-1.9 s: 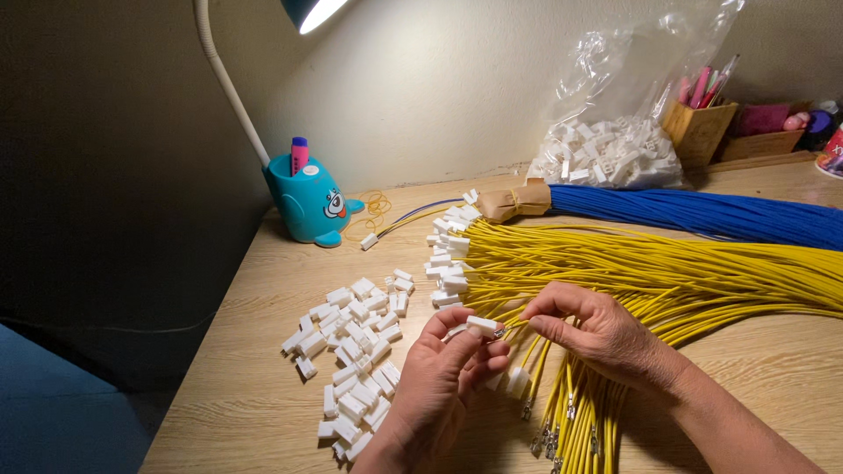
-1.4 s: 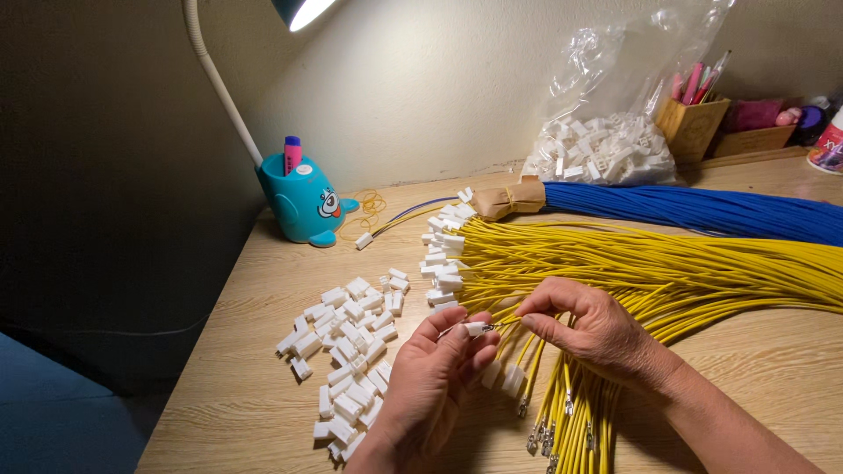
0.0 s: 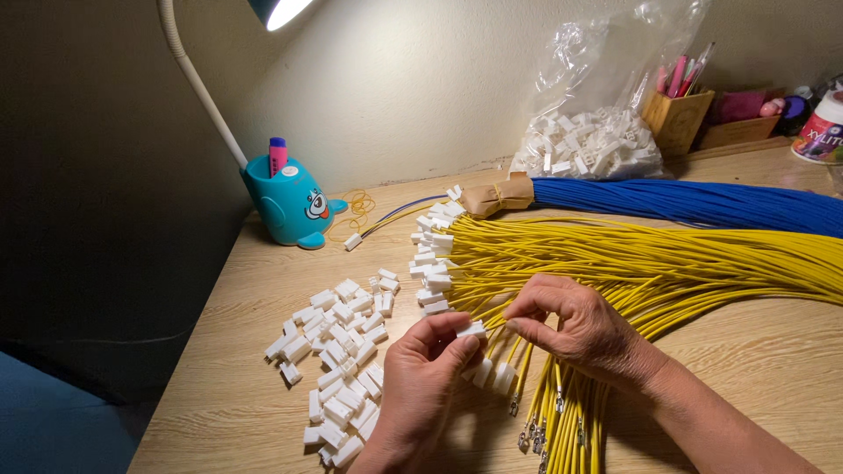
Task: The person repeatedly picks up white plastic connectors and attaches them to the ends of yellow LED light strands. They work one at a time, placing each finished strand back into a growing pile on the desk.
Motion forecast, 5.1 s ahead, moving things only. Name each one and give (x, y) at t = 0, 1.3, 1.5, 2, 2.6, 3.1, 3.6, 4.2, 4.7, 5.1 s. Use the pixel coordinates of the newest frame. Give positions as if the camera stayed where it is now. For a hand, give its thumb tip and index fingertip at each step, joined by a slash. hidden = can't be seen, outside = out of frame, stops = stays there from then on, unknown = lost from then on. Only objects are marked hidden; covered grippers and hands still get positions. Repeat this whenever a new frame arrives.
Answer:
white plastic connector: (472, 330) (481, 329) (471, 321) (456, 339) (456, 339) hidden hidden hidden hidden hidden
white plastic connector: hidden hidden hidden (371, 467) (389, 456) (475, 321) (464, 326) (461, 322) (473, 324) (484, 328)
yellow wire with metal terminal: hidden hidden hidden hidden (510, 325) (519, 307) (513, 314) (509, 319) (507, 320) (505, 325)
left hand: (476, 338)/(468, 319) (488, 337)/(480, 325) (473, 332)/(473, 317) (387, 330)/(388, 304) (391, 463)/(384, 436) (470, 310)/(468, 311) (457, 310)/(462, 319) (458, 319)/(459, 307) (478, 321)/(470, 315) (483, 325)/(477, 318)
right hand: (508, 323)/(511, 323) (502, 326)/(501, 329) (505, 329)/(495, 318) (522, 375)/(519, 366) (515, 331)/(508, 326) (520, 313)/(518, 309) (517, 321)/(513, 316) (509, 326)/(510, 323) (508, 323)/(508, 321) (503, 326)/(504, 328)

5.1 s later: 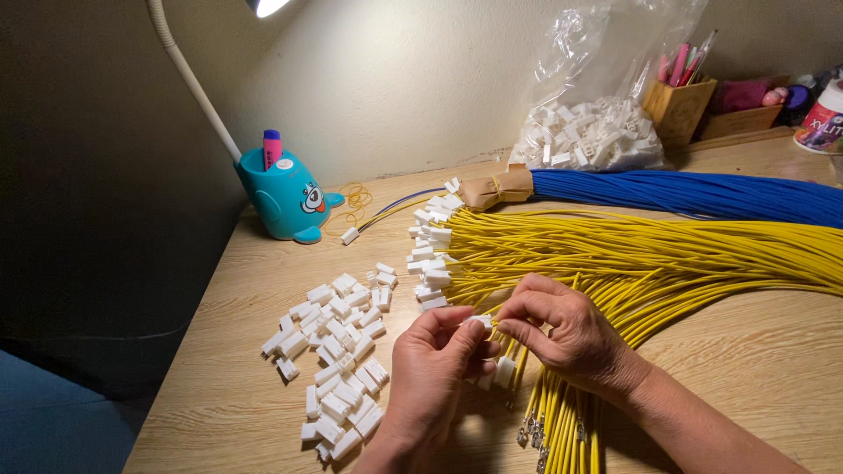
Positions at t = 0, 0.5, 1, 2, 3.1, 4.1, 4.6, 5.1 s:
white plastic connector: (481, 323) (457, 332) (457, 332) (457, 332) hidden hidden hidden hidden
white plastic connector: hidden hidden hidden (373, 368) (462, 312) stops
yellow wire with metal terminal: hidden hidden (546, 374) (511, 321) (513, 301) (517, 299) (512, 302) (507, 312)
left hand: (480, 320)/(474, 313) (420, 331)/(417, 297) (387, 424)/(372, 407) (382, 398)/(402, 378) (465, 314)/(459, 293) (477, 323)/(474, 292) (455, 306)/(465, 298) (454, 306)/(461, 304)
right hand: (499, 321)/(501, 323) (519, 349)/(514, 341) (542, 382)/(547, 378) (509, 322)/(515, 321) (515, 310)/(508, 303) (519, 307)/(510, 299) (516, 309)/(509, 302) (513, 320)/(504, 311)

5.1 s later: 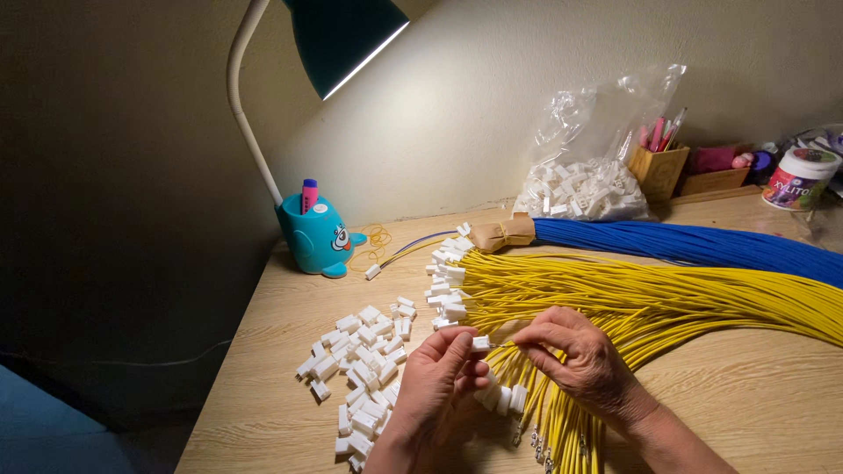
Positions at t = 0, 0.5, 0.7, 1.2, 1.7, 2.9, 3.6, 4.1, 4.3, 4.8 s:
white plastic connector: (479, 344) (492, 348) (493, 350) (496, 353) (494, 353) (503, 358) (466, 357) stops
left hand: (471, 335)/(476, 334) (488, 344)/(487, 344) (490, 347)/(489, 345) (490, 347)/(490, 348) (490, 347)/(492, 350) (499, 351)/(496, 355) (409, 338)/(414, 329) (400, 396)/(397, 386) stops
right hand: (522, 348)/(514, 340) (514, 351)/(517, 345) (514, 352)/(519, 351) (512, 354)/(519, 354) (511, 356)/(518, 353) (509, 358)/(518, 359) (547, 389)/(541, 385) (532, 401)/(531, 396) (534, 404)/(541, 399) (530, 410)/(537, 405)

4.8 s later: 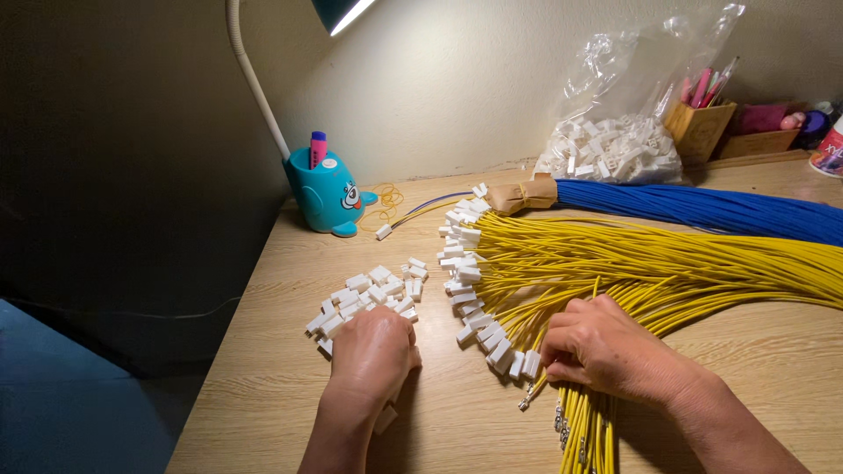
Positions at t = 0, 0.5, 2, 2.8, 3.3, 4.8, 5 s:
white plastic connector: (414, 357) (498, 309) (492, 314) (506, 321) stops
yellow wire with metal terminal: (545, 374) (547, 317) (548, 310) (533, 316) stops
left hand: (409, 355)/(406, 353) (488, 297)/(495, 298) (483, 300)/(487, 315) (502, 308)/(494, 313) stops
right hand: (544, 378)/(553, 373) (552, 320)/(549, 321) (546, 314)/(548, 313) (533, 320)/(536, 317) (531, 315)/(532, 314) (531, 317)/(537, 322) (531, 318)/(537, 324)

